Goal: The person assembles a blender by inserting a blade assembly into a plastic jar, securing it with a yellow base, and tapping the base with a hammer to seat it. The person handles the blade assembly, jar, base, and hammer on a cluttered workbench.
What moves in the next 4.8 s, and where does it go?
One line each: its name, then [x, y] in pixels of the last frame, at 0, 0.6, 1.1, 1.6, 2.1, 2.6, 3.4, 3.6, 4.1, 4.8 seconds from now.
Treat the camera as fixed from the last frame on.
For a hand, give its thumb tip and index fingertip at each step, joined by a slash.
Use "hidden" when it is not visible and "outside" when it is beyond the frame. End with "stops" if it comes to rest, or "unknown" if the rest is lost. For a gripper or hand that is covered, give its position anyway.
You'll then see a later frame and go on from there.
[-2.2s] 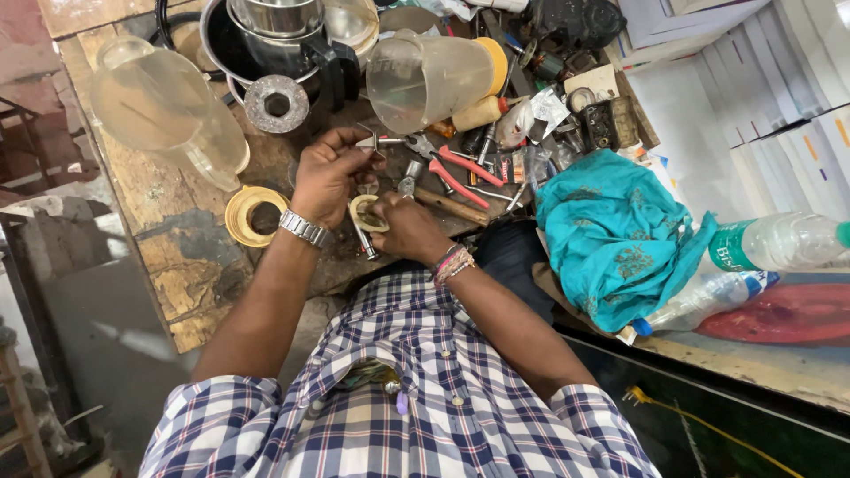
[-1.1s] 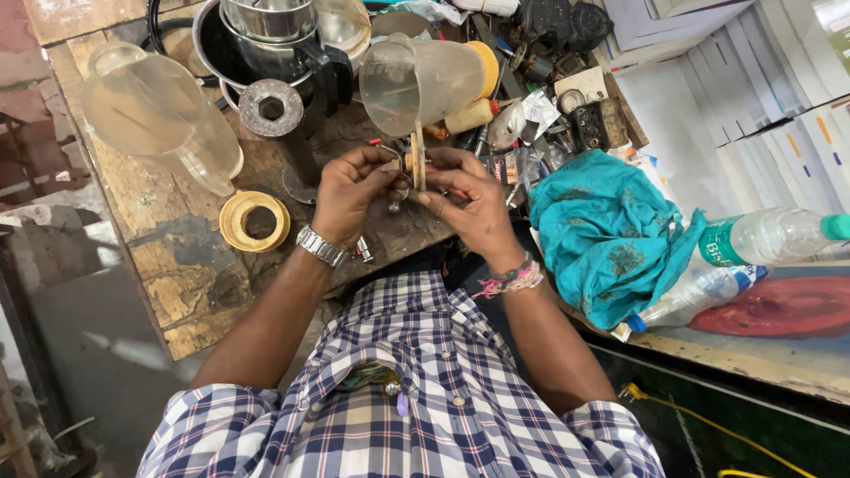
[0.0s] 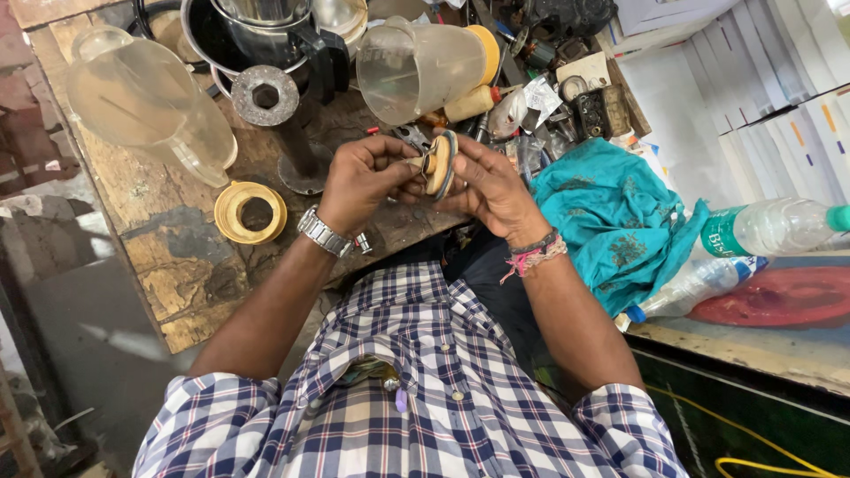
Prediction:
cream plastic disc with black gasket: [441, 165] [426, 171] [412, 198] [454, 229] [596, 280] [549, 273] [339, 266] [338, 261] [352, 236] [359, 224]
steel blender blade with shaft: [416, 162] [399, 175] [366, 195] [364, 225] [362, 255] [362, 255] hidden hidden hidden hidden
steel T-handle reamer: [464, 203] [464, 203] [464, 203] [464, 203] [464, 203] [464, 203] [455, 182] [472, 176] [536, 269] [458, 291]
left hand: [412, 163]/[415, 157] [397, 172]/[401, 161] [351, 195]/[355, 184] [378, 269]/[381, 243] [589, 296]/[614, 273] [516, 303]/[518, 281] [324, 245]/[348, 244] [315, 244]/[330, 235] [312, 218]/[363, 210] [328, 202]/[365, 196]
right hand: [461, 161]/[440, 140] [439, 198]/[436, 138] [413, 232]/[425, 160] [441, 258]/[474, 207] [586, 303]/[641, 257] [520, 299]/[578, 251] [439, 197]/[459, 195] [467, 190]/[474, 198] [559, 294]/[565, 276] [493, 314]/[494, 293]

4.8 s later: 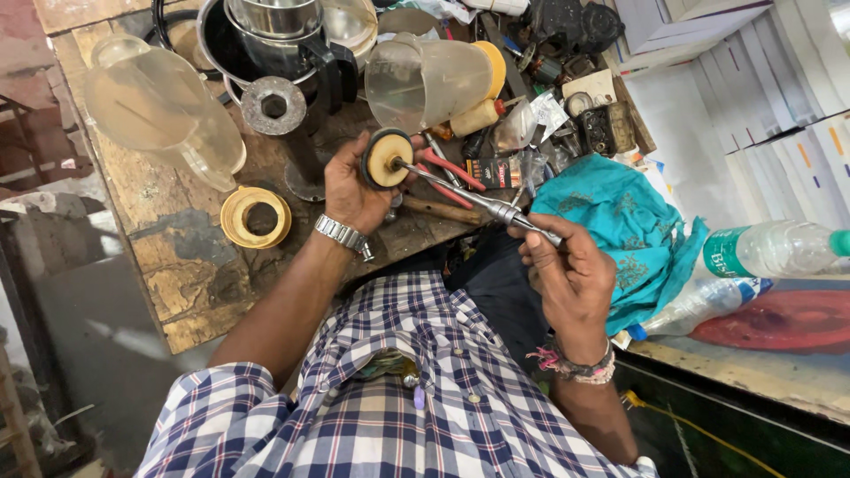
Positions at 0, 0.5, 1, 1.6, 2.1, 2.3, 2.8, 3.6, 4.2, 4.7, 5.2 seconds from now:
cream plastic disc with black gasket: [389, 159] [398, 164] [424, 175] [414, 160] [418, 167] [420, 171] [416, 177] [396, 204] [348, 229] [317, 238] [317, 224]
steel T-handle reamer: [497, 208] [478, 225] [452, 204] [463, 240] [446, 218] [457, 243] [443, 249] [498, 261] [591, 152] [535, 153] [535, 153]
left hand: [359, 132]/[397, 131] [373, 131]/[410, 139] [413, 161]/[410, 134] [399, 149]/[400, 110] [409, 160]/[401, 120] [407, 168]/[405, 115] [395, 180]/[399, 116] [378, 178]/[393, 178] [315, 205]/[353, 207] [283, 221]/[322, 216] [284, 207]/[319, 202]
right hand: [531, 239]/[533, 219] [522, 263]/[495, 249] [478, 241]/[469, 217] [461, 261]/[461, 226] [454, 251]/[446, 222] [457, 254]/[433, 227] [438, 250]/[431, 219] [499, 277]/[495, 248] [582, 177]/[600, 147] [445, 196]/[438, 184] [385, 202]/[383, 197]

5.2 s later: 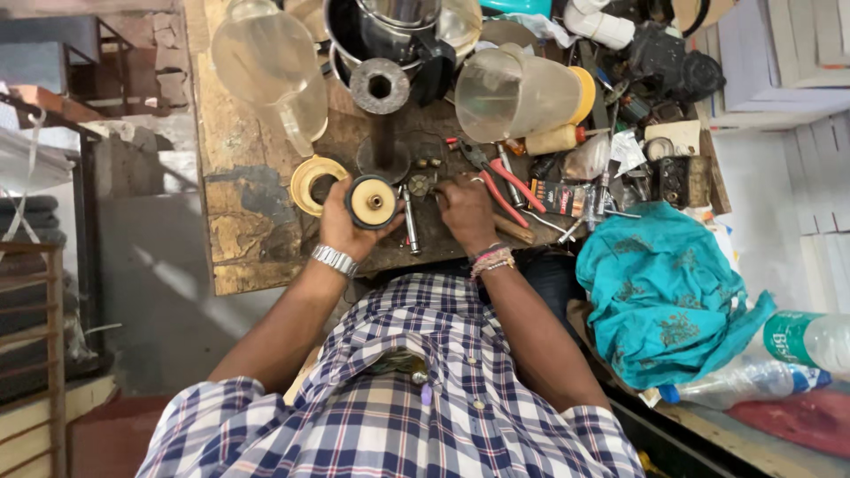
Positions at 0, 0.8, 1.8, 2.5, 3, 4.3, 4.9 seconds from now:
cream plastic disc with black gasket: [372, 202] [444, 180] [473, 189] [504, 208] [500, 213] [478, 201] [498, 217]
steel blender blade with shaft: [437, 186] [496, 189] [477, 190] [485, 209] [479, 206] [455, 193] [476, 211]
left hand: [345, 178]/[379, 181] [421, 150]/[454, 154] [450, 158]/[484, 167] [485, 221]/[494, 177] [476, 219]/[491, 184] [456, 202]/[463, 179] [478, 220]/[484, 193]
right hand: [441, 196]/[440, 191] [507, 190]/[508, 180] [504, 193]/[516, 177] [533, 199]/[503, 171] [500, 245]/[509, 176] [484, 253]/[507, 179] [497, 248]/[502, 193]

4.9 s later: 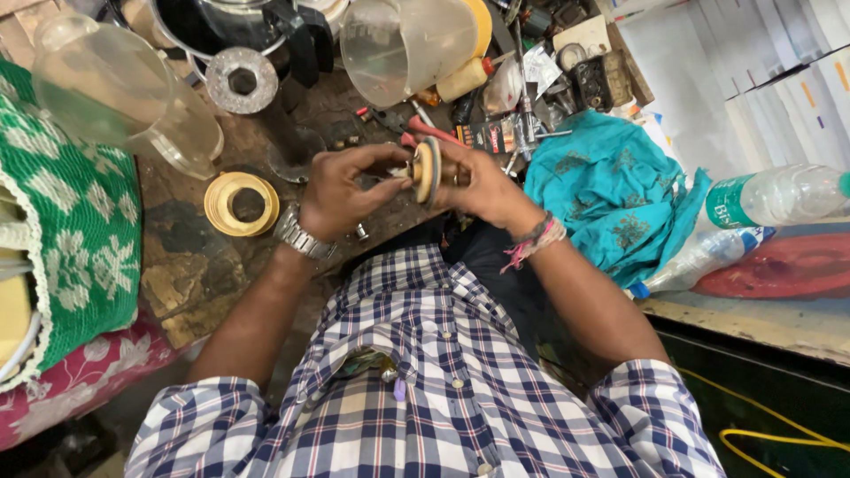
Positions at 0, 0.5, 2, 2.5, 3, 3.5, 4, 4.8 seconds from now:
cream plastic disc with black gasket: [426, 171] [430, 166] [315, 181] [325, 174] [354, 161] [375, 157] [381, 163] [344, 159]
ball-peen hammer with wooden handle: hidden hidden [414, 193] [417, 199] [421, 215] stops
left hand: [408, 180]/[405, 151] [409, 170]/[406, 144] [286, 193]/[293, 179] [302, 186]/[306, 171] [329, 175]/[333, 161] [353, 168]/[357, 155] [357, 168]/[369, 156] [321, 174]/[327, 160]
right hand: [434, 202]/[423, 146] [433, 197]/[417, 123] [423, 209]/[411, 191] [406, 209]/[410, 193] [381, 163]/[380, 159] [391, 158]/[389, 148] [394, 172]/[389, 157] [410, 194]/[416, 189]

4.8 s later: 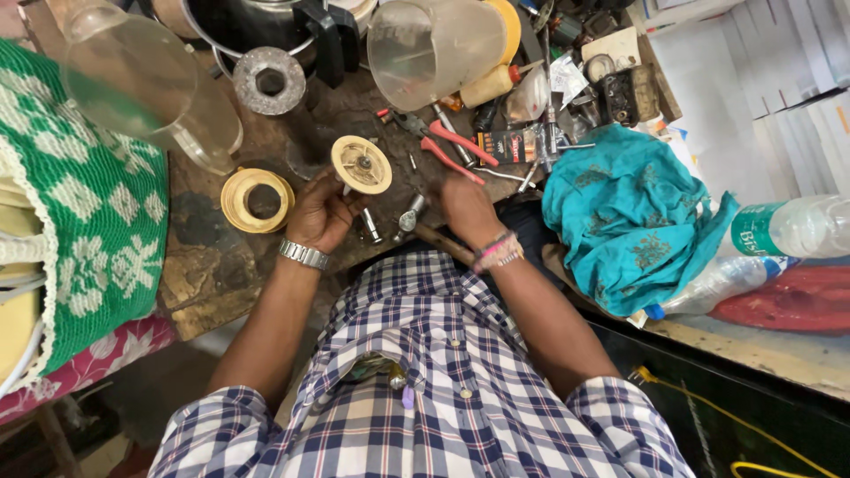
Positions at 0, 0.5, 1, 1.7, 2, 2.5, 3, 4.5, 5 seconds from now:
cream plastic disc with black gasket: [361, 165] [373, 151] [399, 150] [408, 149] [410, 148] [396, 154] [343, 168] [379, 167] [331, 173]
steel blender blade with shaft: hidden hidden [375, 167] [380, 152] [381, 151] [369, 157] [328, 190] [360, 184] [315, 198]
left hand: [337, 179]/[344, 165] [348, 159]/[356, 146] [372, 154]/[382, 144] [385, 158]/[386, 138] [386, 157]/[385, 137] [374, 164]/[373, 146] [319, 181]/[325, 168] [356, 174]/[364, 162] [306, 187]/[315, 173]
right hand: [424, 203]/[431, 198] [407, 163]/[400, 154] [412, 154]/[408, 141] [428, 158]/[420, 139] [429, 153]/[430, 130] [415, 162]/[418, 135] [396, 178]/[390, 173] [391, 172]/[384, 159] [373, 151]/[370, 136]

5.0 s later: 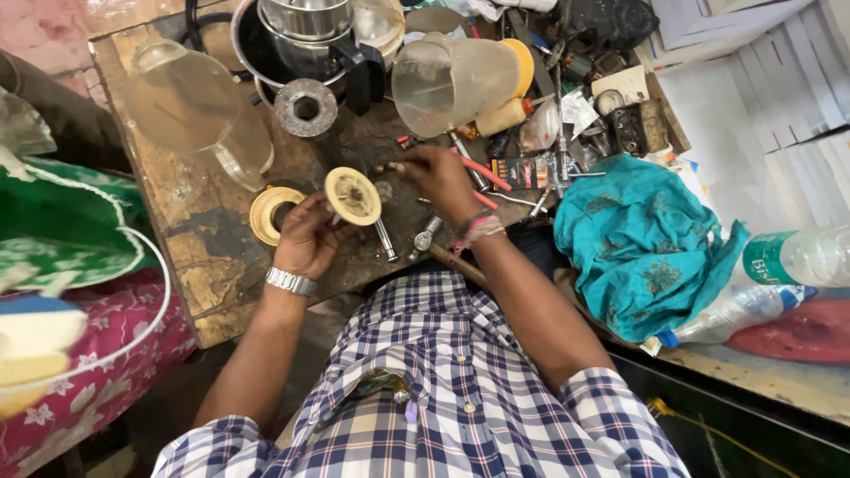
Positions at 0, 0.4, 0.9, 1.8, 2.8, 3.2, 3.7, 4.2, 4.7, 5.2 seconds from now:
cream plastic disc with black gasket: [352, 195] [351, 191] [428, 180] [434, 179] [437, 182] [434, 176] [432, 175] [441, 164] [449, 162] [440, 165]
steel blender blade with shaft: [336, 218] [337, 213] [404, 183] [408, 176] [413, 180] [412, 178] [408, 176] [417, 169] [425, 170] [410, 164]
small off-white toothed coupler: [384, 191] [384, 191] [445, 175] [452, 175] [453, 182] [452, 177] [449, 175] [458, 161] [463, 156] [456, 159]
left hand: [328, 207]/[337, 194] [329, 203]/[336, 190] [410, 189]/[407, 169] [411, 181]/[413, 167] [419, 189]/[417, 168] [418, 189]/[417, 167] [413, 185]/[412, 163] [421, 176]/[414, 148] [433, 182]/[424, 154] [416, 168]/[417, 151]
right hand: [393, 176]/[390, 162] [399, 186]/[390, 170] [452, 184]/[446, 172] [477, 195]/[461, 185] [497, 191]/[496, 140] [465, 179]/[455, 173] [458, 175]/[448, 160] [469, 158]/[451, 160] [476, 160]/[456, 163] [460, 173]/[448, 147]

